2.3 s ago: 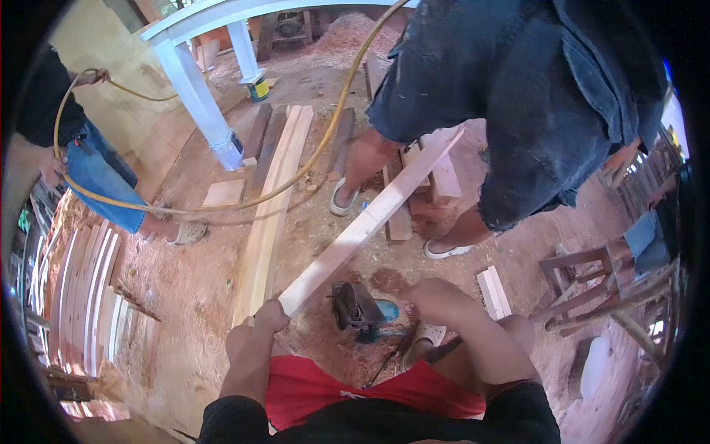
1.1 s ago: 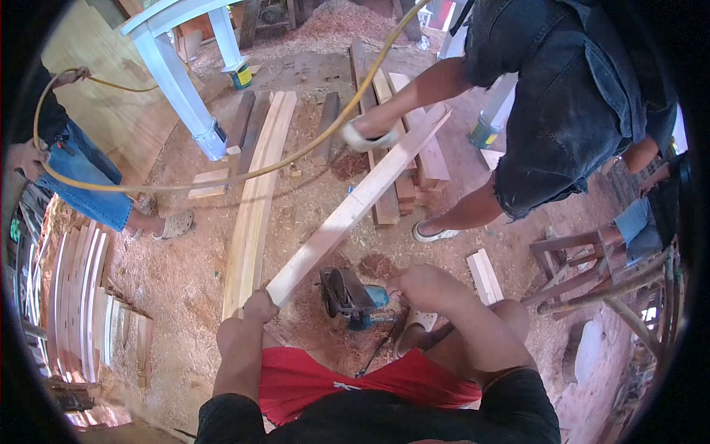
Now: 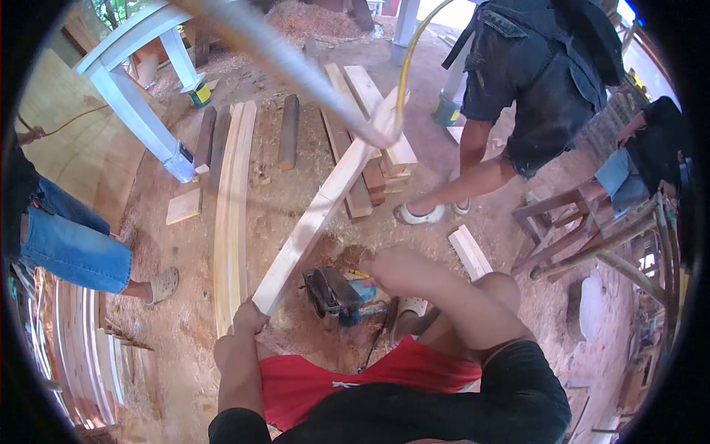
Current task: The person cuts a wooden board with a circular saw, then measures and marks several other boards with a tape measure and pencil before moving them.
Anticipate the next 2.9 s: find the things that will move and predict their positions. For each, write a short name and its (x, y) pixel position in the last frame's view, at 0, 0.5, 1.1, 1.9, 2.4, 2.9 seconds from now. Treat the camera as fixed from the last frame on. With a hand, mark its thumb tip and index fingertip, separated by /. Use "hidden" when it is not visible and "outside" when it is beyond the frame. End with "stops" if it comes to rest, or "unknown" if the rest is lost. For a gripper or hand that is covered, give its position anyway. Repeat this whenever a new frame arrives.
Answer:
long pale wooden board: (323, 203) (323, 201) (323, 202) (324, 198) (324, 202) (300, 211)
yellow pencil: (362, 274) (362, 268) (364, 266) (362, 268) (357, 269) (302, 270)
left hand: (269, 320)/(252, 305) (266, 321)/(250, 304) (266, 320)/(249, 303) (268, 319)/(252, 298) (269, 316)/(255, 294) (256, 279)/(259, 268)
right hand: (368, 285)/(372, 274) (366, 281)/(374, 269) (365, 278)/(373, 265) (370, 281)/(374, 271) (362, 275)/(367, 269) (303, 283)/(310, 278)

